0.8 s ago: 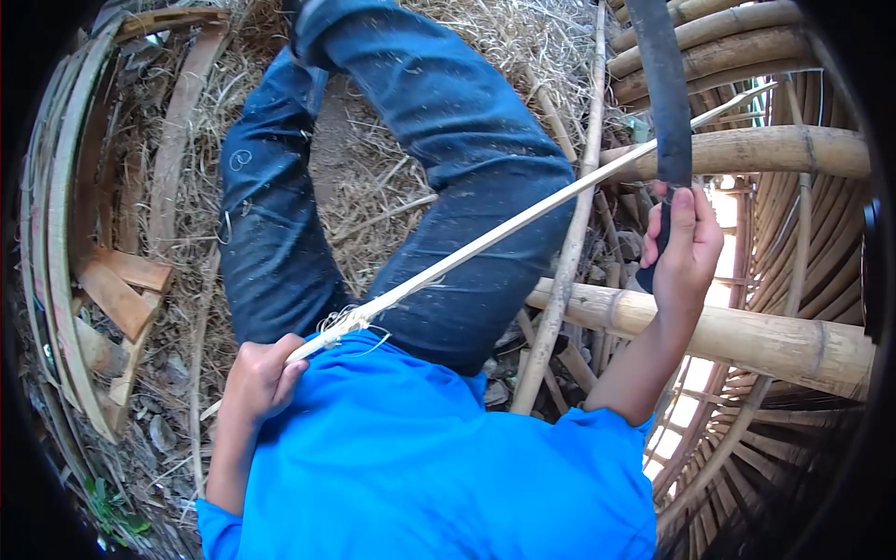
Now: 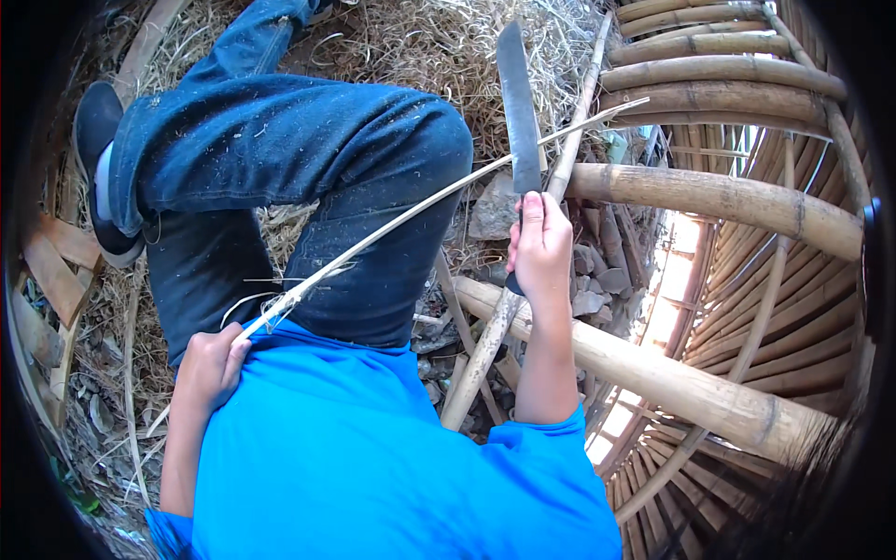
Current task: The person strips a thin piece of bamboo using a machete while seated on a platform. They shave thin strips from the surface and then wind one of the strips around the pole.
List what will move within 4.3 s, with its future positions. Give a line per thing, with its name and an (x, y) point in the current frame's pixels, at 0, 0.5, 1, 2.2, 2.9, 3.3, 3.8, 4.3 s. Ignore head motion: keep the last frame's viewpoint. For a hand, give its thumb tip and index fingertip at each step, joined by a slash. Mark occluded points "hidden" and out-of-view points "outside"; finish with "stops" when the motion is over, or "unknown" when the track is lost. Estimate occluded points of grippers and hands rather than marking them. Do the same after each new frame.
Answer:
machete with black handle: (524, 151) (499, 146) (462, 162) (467, 118) (416, 136) (435, 120) (458, 122) (454, 120)
thin pale bamboo strip: (392, 225) (374, 234) (366, 236) (347, 213) (340, 206) (336, 203) stops
left hand: (247, 339)/(238, 344) (247, 327)/(238, 334) (248, 325)/(236, 332) (243, 319)/(233, 322) unknown
right hand: (533, 191)/(517, 210) (518, 178)/(499, 197) (482, 196)/(464, 216) (477, 159)/(461, 180) (443, 159)/(439, 185) (446, 159)/(437, 184) (464, 164)/(454, 188) (467, 152)/(456, 175)

